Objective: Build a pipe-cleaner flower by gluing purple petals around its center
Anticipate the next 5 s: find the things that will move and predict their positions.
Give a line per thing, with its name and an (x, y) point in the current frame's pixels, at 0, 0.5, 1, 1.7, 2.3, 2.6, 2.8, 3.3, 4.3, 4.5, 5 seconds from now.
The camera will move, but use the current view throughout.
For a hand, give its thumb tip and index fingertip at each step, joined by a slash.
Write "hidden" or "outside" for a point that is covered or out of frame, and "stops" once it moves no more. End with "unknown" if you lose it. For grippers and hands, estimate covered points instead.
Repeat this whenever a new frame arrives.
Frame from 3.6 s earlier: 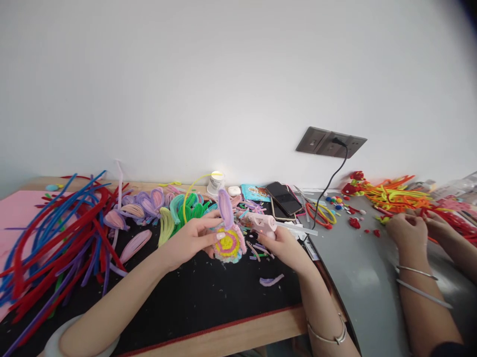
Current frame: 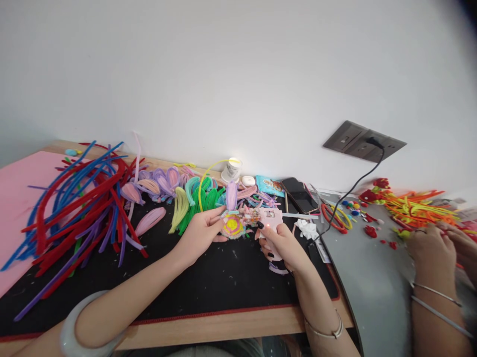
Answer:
pink hot glue gun: (269, 217) (272, 216) (270, 218) (271, 217) (270, 218) (278, 222) (273, 228) (272, 231) (269, 230) (265, 232) (274, 228)
right hand: (260, 224)/(261, 237) (262, 223)/(262, 236) (260, 224)/(261, 236) (262, 224)/(263, 236) (262, 224)/(262, 236) (265, 227)/(262, 228) (259, 236)/(257, 231) (259, 240)/(259, 241) (258, 238)/(259, 240) (256, 239)/(259, 243) (260, 234)/(257, 234)

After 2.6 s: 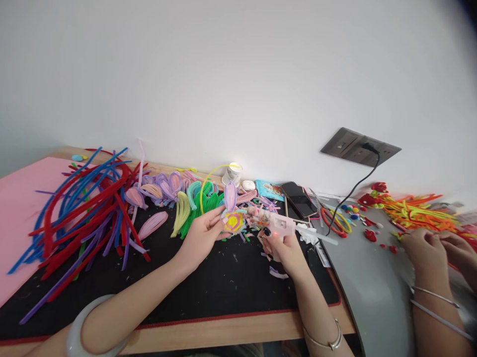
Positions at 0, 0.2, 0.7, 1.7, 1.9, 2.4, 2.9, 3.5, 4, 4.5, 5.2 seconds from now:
pink hot glue gun: (277, 225) (273, 232) (271, 235) (269, 235) (265, 236) (274, 232) (279, 216) (294, 240) stops
purple and pink pipe-cleaner petal: (175, 182) (175, 182) (175, 182) (175, 182) (175, 182) (175, 182) (175, 182) (175, 182) (175, 182) (205, 189) (251, 200)
left hand: (229, 218)/(228, 206) (229, 216)/(228, 208) (233, 218)/(227, 215) (231, 219)/(228, 217) (232, 220)/(229, 219) (234, 221)/(230, 219) (229, 219)/(226, 217) (224, 217)/(223, 211) (221, 212)/(220, 208) (222, 215)/(223, 212) (223, 216)/(221, 217)
right hand: (266, 231)/(263, 231) (260, 239)/(258, 234) (259, 244)/(259, 245) (259, 241)/(259, 244) (257, 242)/(260, 247) (261, 238)/(257, 237) (279, 227)/(281, 220) (293, 212)/(290, 207) (176, 136)/(181, 151) unknown

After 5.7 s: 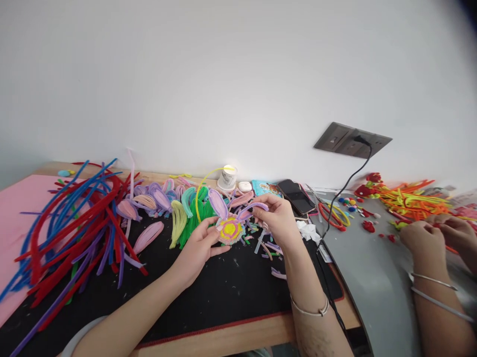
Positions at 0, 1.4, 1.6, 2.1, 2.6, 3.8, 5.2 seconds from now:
pipe-cleaner flower with yellow and pink center: (230, 230) (232, 235) (232, 235) (231, 235) (232, 237) (230, 237) (226, 239)
purple and pink pipe-cleaner petal: (250, 210) (242, 211) (241, 211) (240, 212) (239, 213) (236, 215) (234, 214)
left hand: (222, 226)/(221, 219) (226, 228)/(229, 223) (227, 229)/(228, 223) (226, 228)/(228, 224) (232, 231)/(232, 228) (233, 233)/(230, 229) (230, 234)/(225, 231)
right hand: (251, 210)/(250, 206) (242, 210)/(245, 210) (242, 211)/(244, 210) (239, 211)/(243, 212) (239, 212)/(241, 211) (235, 213)/(236, 213) (234, 210)/(233, 207)

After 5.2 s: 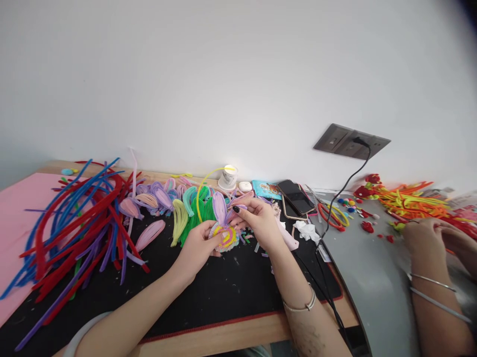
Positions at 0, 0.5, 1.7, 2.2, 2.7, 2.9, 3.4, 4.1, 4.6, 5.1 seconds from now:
pipe-cleaner flower with yellow and pink center: (227, 238) (228, 238) (227, 236) (227, 235) (228, 235) (227, 234) (226, 234) (226, 235) (224, 229) (220, 220)
purple and pink pipe-cleaner petal: (235, 213) (235, 215) (238, 209) (241, 212) (239, 212) (239, 209) (238, 213) (235, 211) (231, 204) (217, 194)
left hand: (230, 232)/(225, 230) (231, 234)/(227, 230) (230, 232)/(227, 228) (229, 232)/(226, 229) (230, 232)/(226, 231) (229, 230)/(226, 228) (229, 229)/(225, 228) (230, 231)/(226, 228) (225, 226)/(223, 222) (220, 220)/(220, 214)
right hand: (235, 209)/(234, 206) (236, 206)/(240, 214) (233, 217)/(233, 211) (235, 216)/(231, 208) (235, 216)/(231, 209) (233, 215)/(232, 211) (233, 221)/(229, 216) (236, 210)/(235, 207) (254, 194)/(254, 207) (238, 217)/(243, 220)

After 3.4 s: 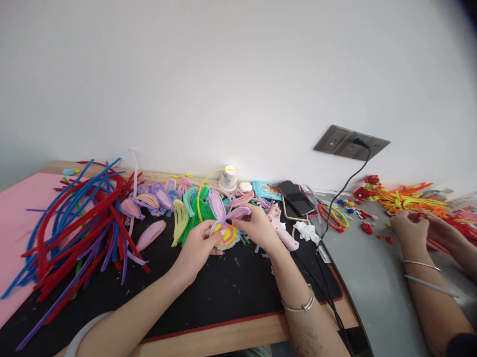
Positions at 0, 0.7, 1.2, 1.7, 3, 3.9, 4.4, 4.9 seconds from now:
pipe-cleaner flower with yellow and pink center: (227, 234) (227, 235) (225, 230) (221, 220) (221, 224) (212, 212) (214, 213) (216, 213)
pink hot glue gun: (279, 228) (279, 228) (279, 228) (279, 228) (279, 228) (273, 219) (289, 204) (276, 210)
purple and pink pipe-cleaner petal: (238, 213) (236, 211) (231, 204) (217, 194) (224, 200) (211, 187) stops
left hand: (229, 230)/(226, 228) (231, 231)/(227, 228) (226, 226)/(223, 223) (221, 220)/(221, 215) (224, 223)/(225, 220) (211, 215)/(213, 210) (214, 216)/(215, 213) (217, 217)/(219, 213)
right hand: (233, 222)/(229, 217) (237, 211)/(236, 207) (254, 195)/(255, 207) (239, 218)/(244, 221) (272, 179)/(270, 187) (280, 234)/(282, 222) (280, 219)/(277, 214) (269, 220)/(268, 217)

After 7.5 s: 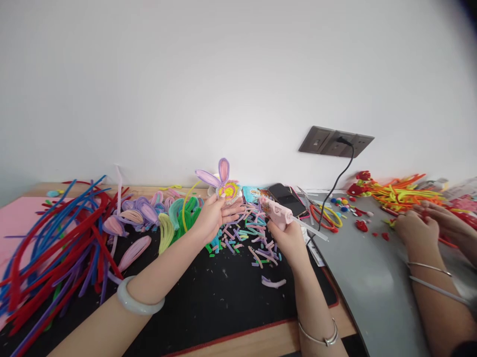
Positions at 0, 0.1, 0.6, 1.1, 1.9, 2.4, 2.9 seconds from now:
pipe-cleaner flower with yellow and pink center: (230, 191) (232, 191) (239, 191) (239, 190) (228, 201) (215, 222) (219, 228)
pink hot glue gun: (278, 212) (277, 213) (276, 214) (276, 214) (285, 212) (270, 219) (256, 225)
purple and pink pipe-cleaner petal: (224, 171) (226, 170) (235, 170) (236, 169) (230, 179) (214, 200) (211, 205)
left hand: (228, 196)/(234, 194) (229, 195)/(235, 193) (236, 195)/(242, 192) (237, 195)/(242, 191) (226, 202)/(228, 199) (215, 226)/(216, 224) (220, 231)/(223, 227)
right hand: (269, 222)/(267, 224) (268, 223)/(266, 222) (268, 223)/(266, 220) (267, 223)/(266, 222) (270, 222)/(273, 224) (257, 230)/(264, 236) (244, 235)/(249, 249)

